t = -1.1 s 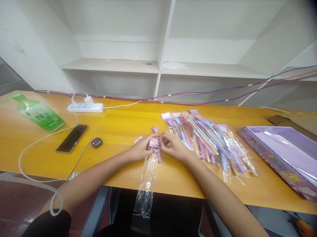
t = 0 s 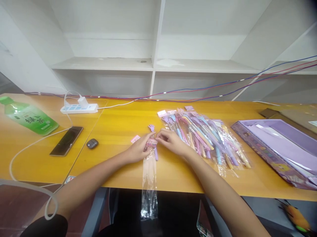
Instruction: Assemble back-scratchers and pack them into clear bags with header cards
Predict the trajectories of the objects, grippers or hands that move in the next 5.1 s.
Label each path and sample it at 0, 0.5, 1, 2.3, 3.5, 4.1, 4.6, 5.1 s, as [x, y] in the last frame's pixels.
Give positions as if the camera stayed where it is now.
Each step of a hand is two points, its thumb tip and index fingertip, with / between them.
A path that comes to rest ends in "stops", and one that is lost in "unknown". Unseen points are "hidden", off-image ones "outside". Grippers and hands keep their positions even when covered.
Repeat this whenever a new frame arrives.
purple-claw metal back-scratcher: [154, 142] [154, 142] [154, 142] [154, 142] [154, 143] [162, 135] [146, 138] [149, 137]
purple handle sleeve: [156, 154] [156, 154] [156, 154] [156, 154] [155, 153] [162, 144] [151, 147] [151, 147]
clear plastic bag: [150, 179] [146, 190] [154, 182] [168, 163] [144, 138] [152, 139] stops
pink header card: [152, 143] [159, 129] [137, 131] [136, 134] [130, 130] stops
pink header card: [135, 139] [135, 139] [135, 139] [137, 139] [129, 134] stops
left hand: [148, 150]/[156, 133] [151, 161]/[164, 148] [153, 151]/[158, 137] [141, 141]/[140, 131] [145, 135]/[145, 129] [150, 150]/[154, 146] [147, 149]/[149, 147] [150, 151]/[154, 149]
right hand: [156, 137]/[158, 140] [163, 127]/[165, 131] [158, 132]/[154, 134] [157, 134]/[156, 133] [154, 140]/[161, 143] [160, 135]/[164, 141] [157, 135]/[160, 140] [165, 131]/[167, 131]

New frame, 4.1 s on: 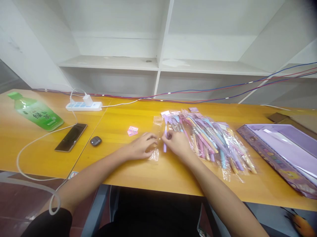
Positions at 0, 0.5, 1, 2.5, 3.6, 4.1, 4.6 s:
purple-claw metal back-scratcher: [165, 136] [149, 138] [153, 137] [155, 137] [147, 144] [153, 143] [157, 144]
purple handle sleeve: [165, 144] [154, 147] [154, 147] [149, 140] hidden hidden hidden
left hand: [153, 150]/[157, 146] [150, 149]/[152, 147] [153, 151]/[156, 149] [154, 135]/[146, 143] [146, 139]/[147, 137] [151, 145]/[155, 143] [153, 150]/[158, 146]
right hand: [164, 135]/[167, 141] [161, 135]/[163, 140] [169, 131]/[170, 131] [167, 131]/[160, 132] [156, 141]/[150, 139] [171, 130]/[174, 127] [177, 131]/[176, 130]

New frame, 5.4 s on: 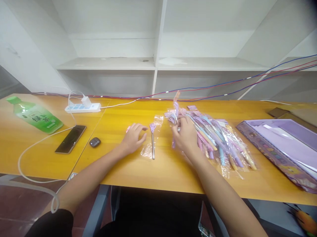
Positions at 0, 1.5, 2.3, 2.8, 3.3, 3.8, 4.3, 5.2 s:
purple-claw metal back-scratcher: [175, 125] [132, 156] stops
purple handle sleeve: [174, 141] [119, 166] stops
clear plastic bag: [176, 122] [125, 163] stops
pink header card: [177, 97] [151, 135] [153, 137] [154, 137] [151, 139] [154, 136] stops
left hand: [146, 133]/[148, 130] [154, 140]/[154, 140] [154, 145]/[156, 140] [153, 142]/[155, 132] [154, 142]/[154, 130] [153, 139]/[155, 140] [154, 139]/[154, 136] [153, 140]/[156, 133]
right hand: [177, 126]/[177, 126] [155, 136]/[155, 136] [157, 138]/[159, 139] [163, 132]/[164, 132] [156, 141]/[162, 133] [156, 138]/[156, 133] [158, 137]/[158, 138] [158, 135]/[157, 134]

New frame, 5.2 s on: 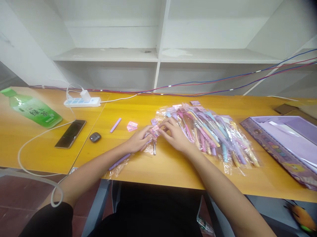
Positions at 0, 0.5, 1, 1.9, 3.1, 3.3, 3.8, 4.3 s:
purple-claw metal back-scratcher: [131, 153] [131, 154] [132, 156] [138, 153] [163, 120] [164, 120] [160, 117] [140, 100]
purple handle sleeve: [119, 162] [119, 162] [121, 163] [132, 168] [152, 123] [152, 123] [142, 118] [127, 106]
clear plastic bag: [124, 161] [123, 161] [123, 163] [136, 158] [168, 119] [170, 119] [185, 114] [179, 115]
pink header card: [155, 131] [157, 129] [152, 130] hidden hidden hidden [136, 130] [136, 130]
left hand: [154, 135]/[157, 129] [153, 134]/[155, 134] [155, 143]/[157, 145] [146, 127]/[147, 121] [147, 126]/[146, 126] [146, 125]/[145, 125] [139, 118]/[138, 116] [120, 107]/[120, 112]
right hand: [160, 130]/[158, 129] [161, 126]/[161, 128] [157, 128]/[155, 129] [138, 149]/[140, 150] [189, 109]/[179, 119] [187, 110]/[180, 119] [203, 110]/[200, 115] unknown

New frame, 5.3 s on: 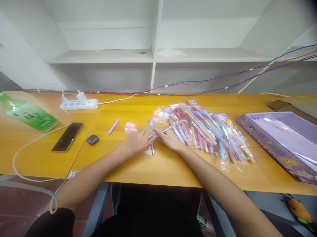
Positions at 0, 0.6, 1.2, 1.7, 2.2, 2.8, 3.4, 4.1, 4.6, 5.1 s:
purple-claw metal back-scratcher: [166, 130] [168, 131] [173, 133] [174, 128] [190, 129] [208, 116] [162, 131] [157, 138] [157, 138] [163, 133]
purple handle sleeve: [154, 137] [154, 135] [156, 141] [154, 134] [153, 138] [130, 113] [118, 116] [146, 136] [145, 139] [148, 138]
left hand: [152, 138]/[152, 132] [153, 139]/[153, 138] [156, 140]/[147, 148] [153, 136]/[152, 138] [153, 139]/[145, 146] [130, 115]/[131, 121] [119, 125]/[117, 121] [149, 139]/[148, 137] [148, 142]/[149, 135] [150, 142]/[150, 135]
right hand: [154, 129]/[159, 139] [155, 126]/[162, 139] [159, 130]/[169, 140] unknown

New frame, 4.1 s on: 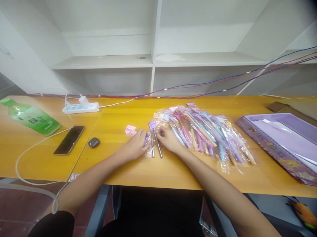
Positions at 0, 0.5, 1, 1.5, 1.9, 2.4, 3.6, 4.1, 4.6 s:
purple-claw metal back-scratcher: [153, 141] [153, 141] [153, 141] [153, 141] [150, 140] [150, 140] [152, 141] [148, 144] [147, 145]
clear plastic bag: [150, 147] [150, 147] [150, 147] [150, 147] [150, 147] [150, 147] [150, 147] [150, 147] [159, 144]
purple-claw metal back-scratcher: [158, 140] [157, 141] [163, 136] [162, 132] [164, 136] [163, 139] [169, 135] [161, 132] [166, 132]
purple handle sleeve: [147, 139] [146, 142] [149, 140] [149, 138] hidden hidden [144, 151] stops
clear plastic bag: [160, 121] [160, 121] [160, 121] [160, 121] [157, 127] [154, 130] [154, 130] [165, 132] [162, 123]
pile of bagged pastel back-scratchers: [210, 134] [210, 134] [210, 134] [210, 134] [210, 134] [211, 133] [232, 133] stops
left hand: [150, 142]/[148, 139] [149, 145]/[149, 138] [150, 144]/[150, 138] [151, 141]/[153, 136] [156, 149]/[159, 143] [154, 147]/[158, 143] [149, 140]/[152, 138] [147, 139]/[148, 140] [148, 141]/[148, 141]
right hand: [157, 133]/[159, 135] [154, 136]/[161, 139] [160, 134]/[161, 135] [162, 132]/[163, 129] [162, 133]/[163, 126] [178, 126]/[178, 118] [161, 124]/[160, 129] [155, 131]/[152, 131] [163, 135]/[159, 133]

